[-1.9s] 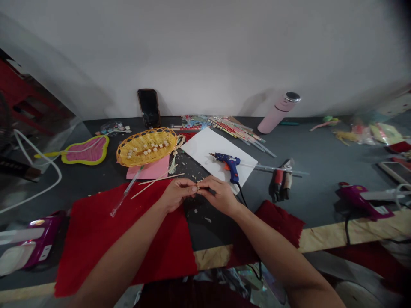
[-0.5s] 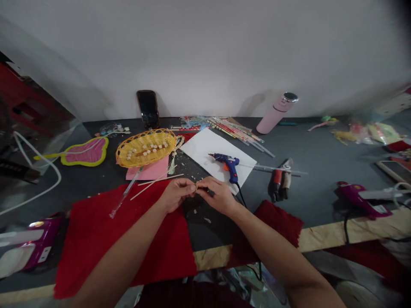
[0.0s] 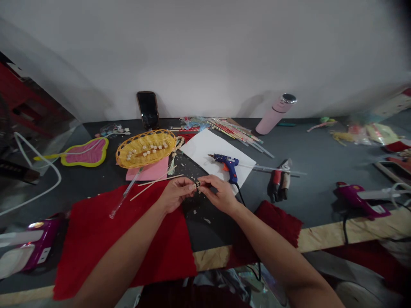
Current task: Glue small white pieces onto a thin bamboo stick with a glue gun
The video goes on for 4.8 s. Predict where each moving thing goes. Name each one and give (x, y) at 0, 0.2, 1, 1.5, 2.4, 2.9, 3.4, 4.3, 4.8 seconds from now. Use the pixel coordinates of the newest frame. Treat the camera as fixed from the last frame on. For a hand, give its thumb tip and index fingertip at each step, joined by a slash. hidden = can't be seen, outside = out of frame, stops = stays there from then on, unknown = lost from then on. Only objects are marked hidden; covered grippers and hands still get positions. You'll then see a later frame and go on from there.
small bamboo craft piece with white bits: (196, 185) (196, 187) (196, 186) (197, 188) (196, 187) (196, 188) (196, 187) (178, 172) (181, 173)
left hand: (195, 186)/(194, 187) (196, 189)/(194, 189) (197, 190)/(196, 187) (198, 192)/(196, 189) (195, 189)/(194, 190) (196, 189)/(196, 191) (195, 188)/(195, 189) (178, 172)/(179, 174) (179, 173)/(181, 175)
right hand: (201, 189)/(197, 180) (200, 191)/(194, 185) (206, 185)/(203, 185) (201, 188)/(199, 189) (199, 193)/(195, 186) (200, 192)/(194, 188) (199, 194)/(195, 183) (212, 179)/(209, 170) (232, 166)/(234, 166)

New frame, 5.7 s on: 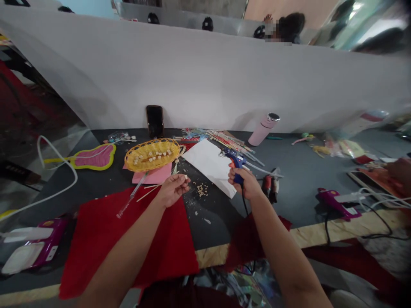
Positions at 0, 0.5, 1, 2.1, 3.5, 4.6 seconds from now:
blue hot glue gun: (236, 161) (216, 175) (215, 176) (214, 176) (221, 162) (222, 164)
right hand: (233, 169)/(229, 170) (218, 185)/(211, 188) (217, 186)/(211, 190) (217, 186)/(213, 194) (222, 165)/(222, 169) (208, 185)/(203, 186)

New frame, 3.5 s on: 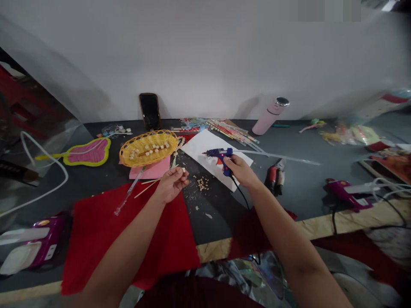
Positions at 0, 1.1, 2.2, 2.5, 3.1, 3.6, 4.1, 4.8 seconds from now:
small bamboo craft piece with white bits: (184, 170) (186, 172) (193, 177) (197, 180) (198, 181) (198, 183) stops
left hand: (183, 171)/(182, 174) (186, 173)/(186, 174) (192, 178)/(193, 180) (196, 180)/(196, 183) stops
right hand: (224, 157)/(224, 162) (209, 179)/(204, 179) (214, 172)/(212, 173) (207, 180)/(202, 181) (202, 183)/(203, 185) (205, 183)/(201, 183) (203, 185)/(200, 185) (204, 184)/(204, 184)

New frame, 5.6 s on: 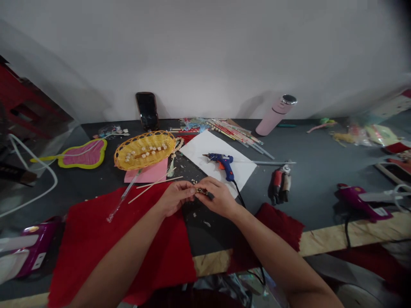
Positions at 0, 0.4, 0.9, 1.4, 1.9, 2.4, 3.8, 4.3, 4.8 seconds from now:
blue hot glue gun: (223, 160) (223, 160) (223, 160) (226, 158) (222, 160) (213, 169) (211, 170) (211, 170) (224, 158)
small bamboo craft piece with white bits: (195, 190) (187, 182) (186, 181) (182, 178) (179, 176) stops
left hand: (196, 190)/(194, 192) (187, 182)/(187, 184) (184, 181)/(184, 183) (181, 179)/(182, 180) (178, 177)/(179, 178) stops
right hand: (199, 194)/(194, 187) (218, 174)/(214, 171) (228, 170)/(234, 172) (231, 168)/(234, 169) (219, 180)/(217, 172) (213, 186)/(214, 180) (212, 186)/(214, 182) (211, 186)/(215, 182) (223, 167)/(226, 166)

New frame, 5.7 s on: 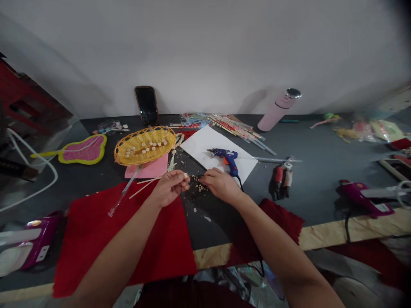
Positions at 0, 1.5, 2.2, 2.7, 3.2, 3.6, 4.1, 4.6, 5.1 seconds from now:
small bamboo craft piece with white bits: (185, 175) (196, 186) stops
left hand: (184, 176)/(184, 177) (195, 187)/(195, 188) (195, 187)/(194, 190) (194, 187)/(195, 189) stops
right hand: (207, 181)/(202, 182) (204, 187)/(199, 186) (203, 189)/(198, 189) (199, 193)/(195, 182) (203, 188)/(197, 183) (200, 190)/(196, 184) (199, 191)/(195, 186) (204, 186)/(198, 179) (203, 186)/(203, 181)

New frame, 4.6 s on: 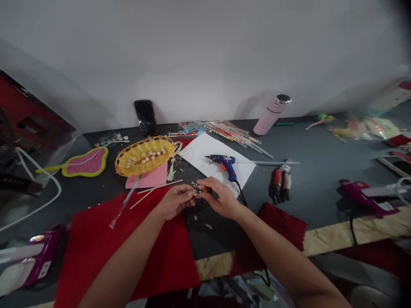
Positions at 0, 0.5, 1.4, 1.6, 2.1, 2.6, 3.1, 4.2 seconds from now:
right hand: (202, 193)/(196, 186) (201, 193)/(201, 188) (220, 174)/(216, 185) (221, 174)/(219, 183) (200, 195)/(195, 195) (213, 177)/(211, 185) (208, 184)/(205, 182) (198, 196)/(194, 193)

